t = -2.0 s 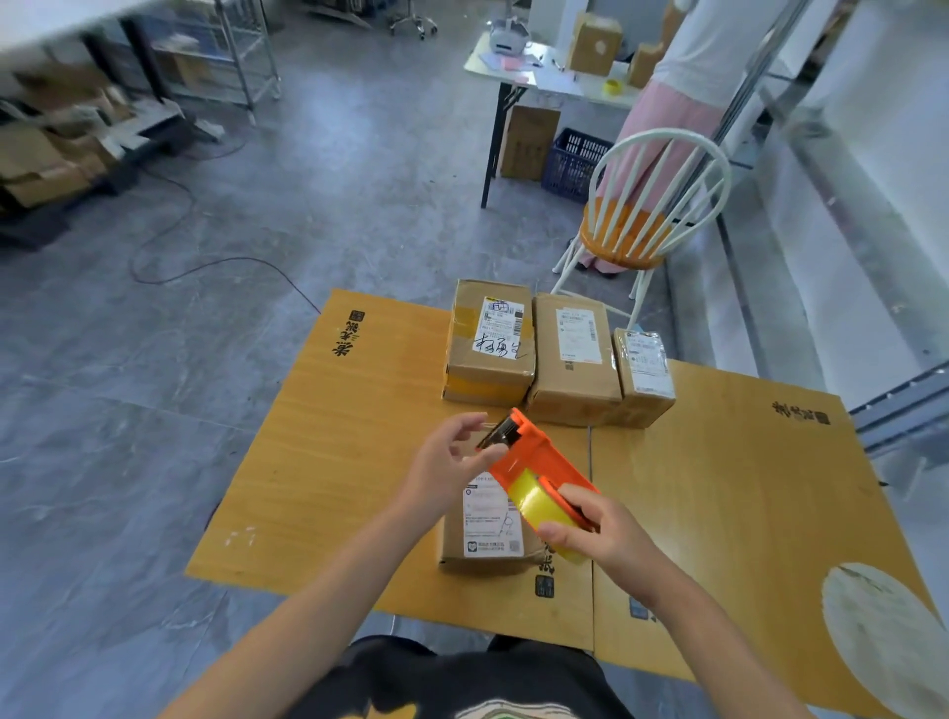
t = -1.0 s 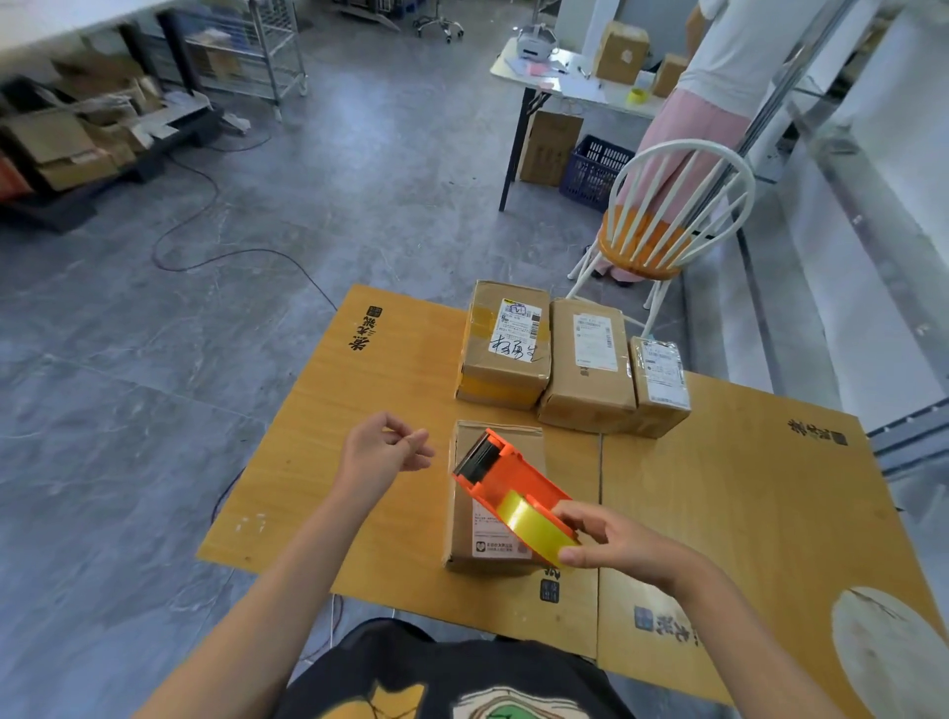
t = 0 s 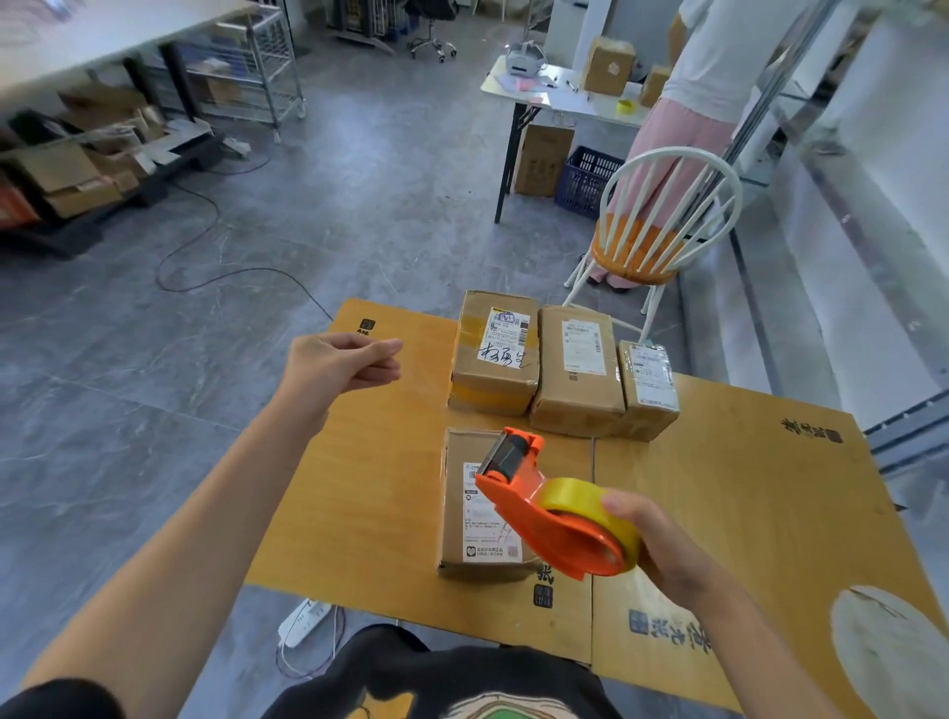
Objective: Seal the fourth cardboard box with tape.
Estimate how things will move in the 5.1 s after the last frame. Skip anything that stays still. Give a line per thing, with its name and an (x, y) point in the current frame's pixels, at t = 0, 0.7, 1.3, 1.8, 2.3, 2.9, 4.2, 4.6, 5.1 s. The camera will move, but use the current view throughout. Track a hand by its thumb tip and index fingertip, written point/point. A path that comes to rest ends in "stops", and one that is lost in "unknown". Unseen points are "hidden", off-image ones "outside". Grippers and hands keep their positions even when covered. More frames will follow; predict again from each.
orange tape dispenser with yellowish tape roll: (552, 507) (592, 363) (711, 326) (663, 497) (625, 533) (607, 529) stops
strip of clear tape: (442, 400) hidden hidden (551, 437) (537, 467) (552, 507) (509, 413) (465, 423) (441, 447)
left hand: (396, 343)/(389, 354) (551, 390)/(567, 407) (545, 371)/(564, 370) (560, 441)/(566, 439) (554, 481)/(552, 474) (561, 518)/(571, 509) (515, 470)/(509, 456) (472, 457)/(466, 449) (446, 470)/(422, 466)
right hand: (594, 503)/(562, 508) (645, 348)/(602, 351) (768, 308)/(727, 329) (665, 487)/(650, 523) (580, 560)/(600, 579) (544, 449)/(530, 503) (523, 411)/(511, 407) (472, 397)/(471, 393) (436, 419)/(437, 419)

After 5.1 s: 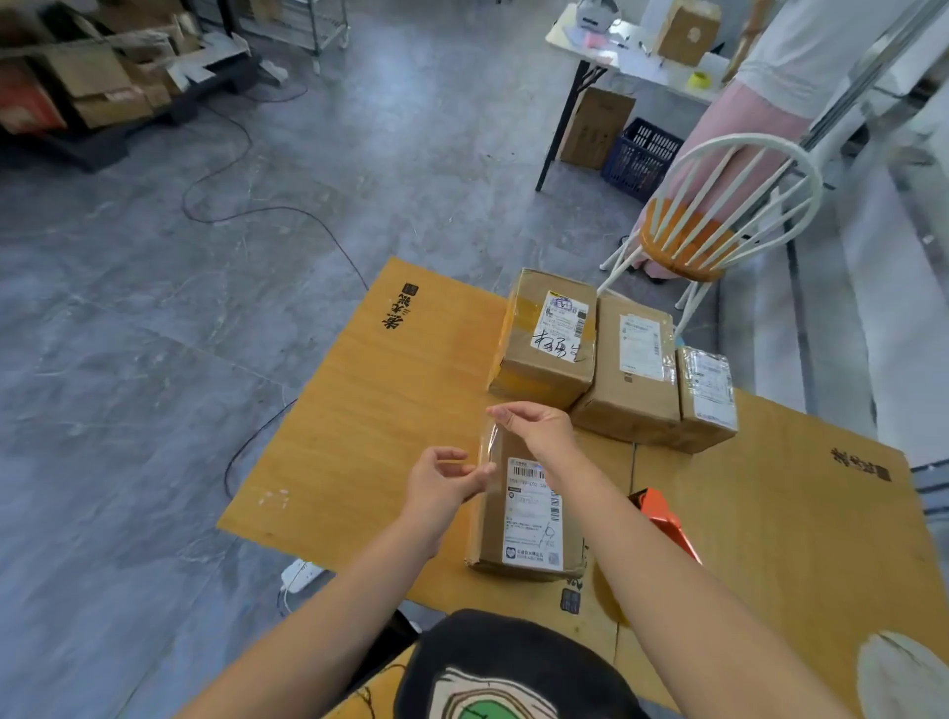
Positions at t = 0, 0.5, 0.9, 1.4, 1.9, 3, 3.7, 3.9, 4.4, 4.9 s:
cardboard box with white shipping label: (528, 501) (528, 501) (528, 501) (528, 501) (528, 501) (481, 529) (479, 526) (479, 528) (478, 527) (479, 534)
left hand: (495, 467)/(467, 456) (497, 468)/(470, 466) (494, 468)/(467, 468) (494, 472)/(473, 474) (496, 472)/(471, 475) (488, 460)/(485, 462) (512, 483)/(517, 476) (512, 479)/(517, 474) (512, 473)/(510, 479) (457, 458)/(456, 475)
right hand: (489, 410)/(488, 409) (486, 407)/(489, 407) (490, 412)/(492, 408) (491, 411)/(509, 385) (519, 402)/(519, 407) (539, 501)/(549, 465) (539, 490)/(538, 470) (526, 483)/(516, 470) (522, 479)/(517, 490) (544, 475)/(550, 468)

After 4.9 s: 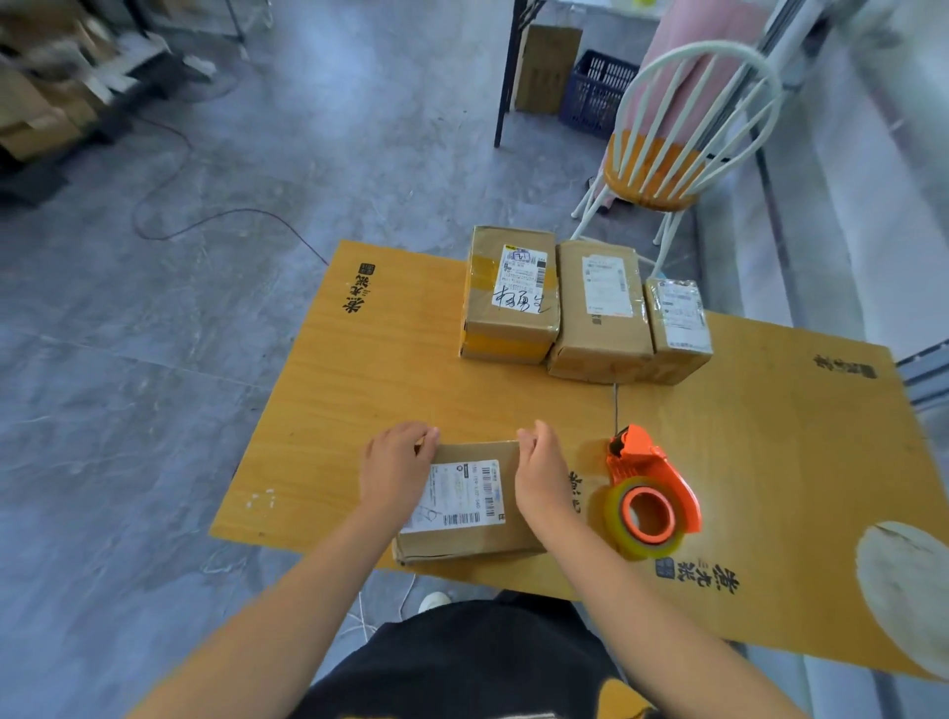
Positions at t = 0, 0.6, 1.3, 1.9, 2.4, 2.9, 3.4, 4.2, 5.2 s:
orange tape dispenser with yellowish tape roll: (649, 495) (649, 495) (649, 495) (654, 489) (672, 471) (576, 443) (537, 482) (528, 492) (625, 480)
cardboard box with white shipping label: (467, 498) (470, 506) (508, 481) (519, 463) (516, 460) (518, 471) stops
strip of clear tape: hidden hidden hidden hidden hidden hidden hidden (448, 412) (486, 373)
left hand: (432, 428)/(435, 445) (443, 439)/(441, 457) (462, 441)/(460, 459) (468, 447)/(455, 463) (466, 453)/(448, 462) (533, 403)/(507, 369) (517, 434)/(485, 419) (441, 380)/(422, 390) (437, 329)/(441, 371)
right hand: (521, 430)/(529, 422) (525, 441)/(536, 427) (583, 487)/(564, 445) (605, 519)/(634, 505) (624, 493)/(655, 512) (565, 487)/(572, 493) (528, 463)/(535, 481) (547, 559)/(537, 531) (668, 489)/(613, 475)

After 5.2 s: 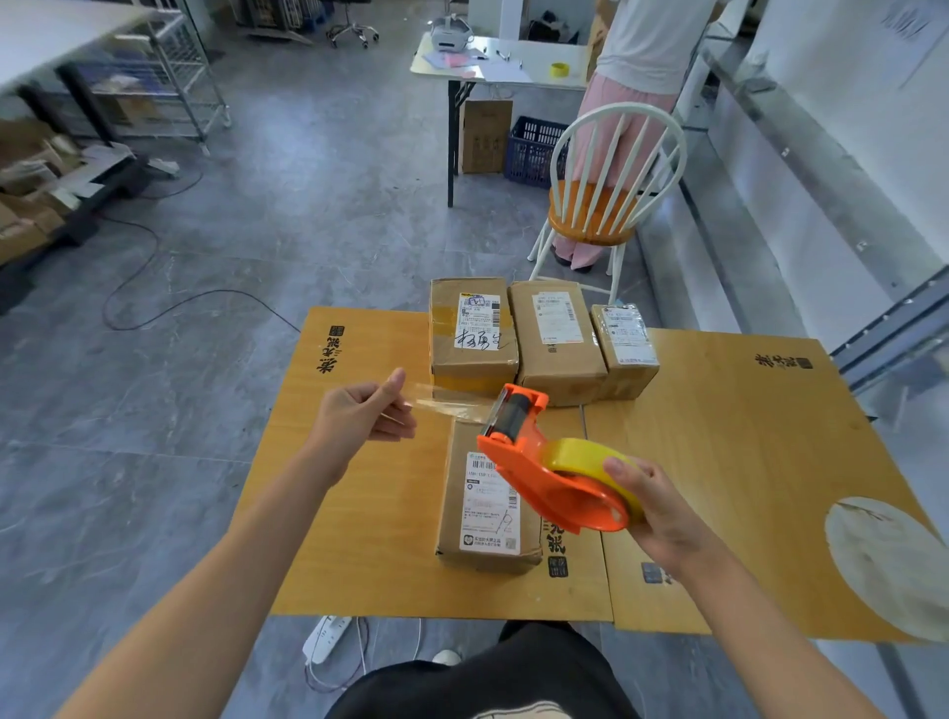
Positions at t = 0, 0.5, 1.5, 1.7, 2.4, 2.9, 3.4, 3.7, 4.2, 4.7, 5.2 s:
orange tape dispenser with yellowish tape roll: (553, 467) (544, 408) (667, 460) (662, 489) (661, 522) stops
strip of clear tape: (449, 406) (468, 408) (504, 412) (514, 423) (524, 452) (531, 475) (559, 506) (569, 487) (554, 478) (547, 491) (535, 503)
left hand: (400, 372)/(409, 410) (493, 424)/(506, 441) (485, 427)/(508, 429) (489, 436)/(512, 438) (475, 459)/(498, 464) (515, 476)/(526, 465) (581, 604)/(591, 521) (566, 533)/(572, 490) (550, 518)/(544, 507) (547, 543)/(538, 554) (547, 552)/(539, 559)
right hand: (608, 479)/(571, 480) (569, 400)/(555, 415) (628, 467)/(655, 507) (616, 516)/(647, 543) (590, 474)/(582, 505) (536, 449)/(529, 458) (559, 458)/(552, 466) (583, 448)/(575, 457) (579, 438)/(570, 448) (557, 442)/(549, 448) (540, 456)/(535, 451)

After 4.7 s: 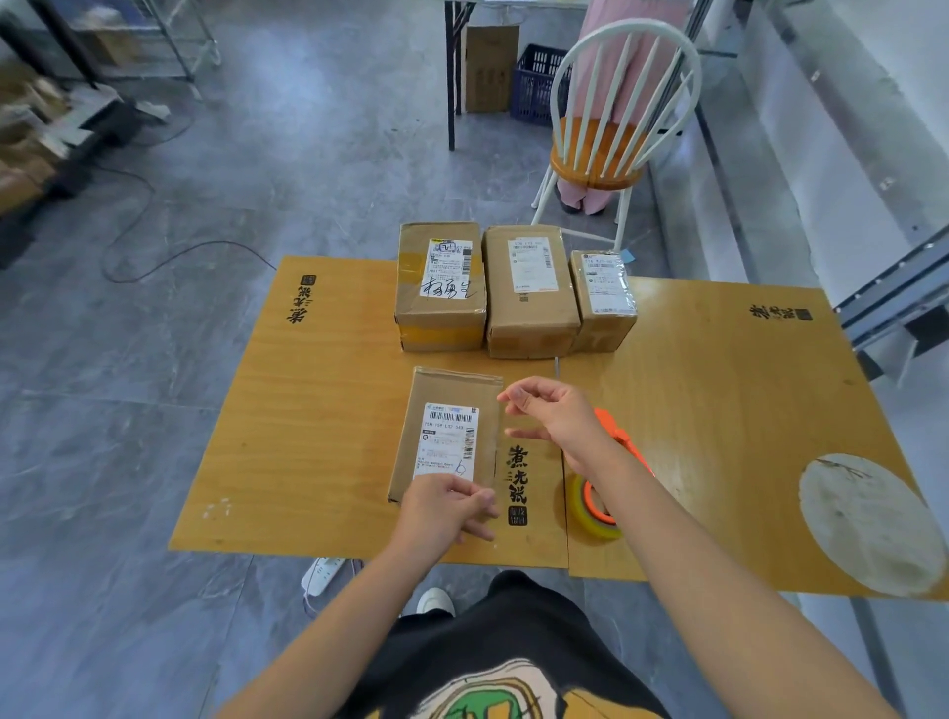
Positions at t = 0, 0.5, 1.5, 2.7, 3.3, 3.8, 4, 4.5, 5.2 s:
cardboard box with white shipping label: (446, 439) (446, 439) (446, 432) (476, 403) stops
strip of clear tape: (497, 442) (488, 454) (489, 450) (479, 438) (473, 438) stops
left hand: (492, 493)/(484, 503) (494, 501)/(485, 509) (488, 499)/(480, 508) (393, 420)/(379, 408) (458, 446)/(453, 445) (428, 440)/(428, 439) (422, 442)/(420, 439) (370, 428)/(379, 428) (422, 441)/(420, 442)
right hand: (506, 393)/(499, 398) (495, 407)/(490, 402) (492, 385)/(493, 357) (545, 419)/(551, 402) (476, 435)/(481, 445) (504, 436)/(513, 440) (507, 437)/(516, 443) (507, 421)/(504, 423) (519, 433)/(523, 444)

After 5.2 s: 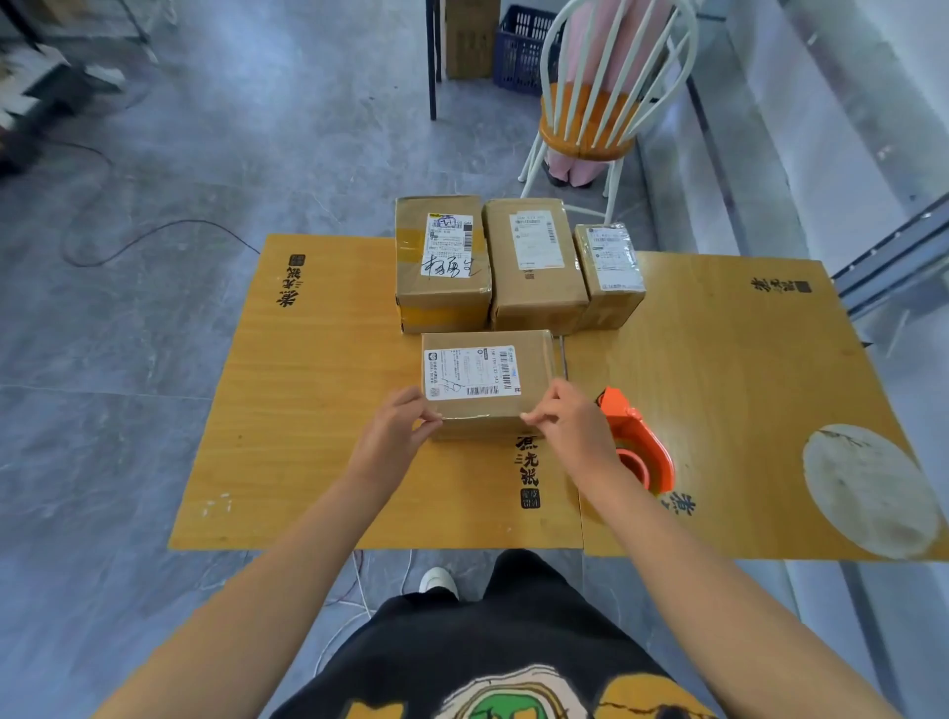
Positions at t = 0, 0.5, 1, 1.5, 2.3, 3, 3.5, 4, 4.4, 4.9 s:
cardboard box with white shipping label: (488, 383) (492, 381) (495, 381) (491, 408) (494, 405) (495, 406) (498, 401) (510, 427) (511, 433) (504, 414)
left hand: (433, 428)/(431, 429) (444, 406)/(422, 407) (427, 410)/(419, 419) (412, 387)/(414, 399) (441, 387)/(419, 381) (444, 390)/(417, 378) (479, 430)/(453, 344) (492, 414)/(446, 386) (497, 418)/(454, 390) (469, 410)/(459, 434)
right hand: (533, 416)/(538, 427) (530, 398)/(559, 367) (540, 410)/(559, 392) (551, 385)/(557, 400) (550, 424)/(558, 397) (549, 406)/(561, 396) (569, 427)/(569, 406) (570, 392)/(572, 372) (558, 375)/(564, 353) (575, 468)/(617, 479)

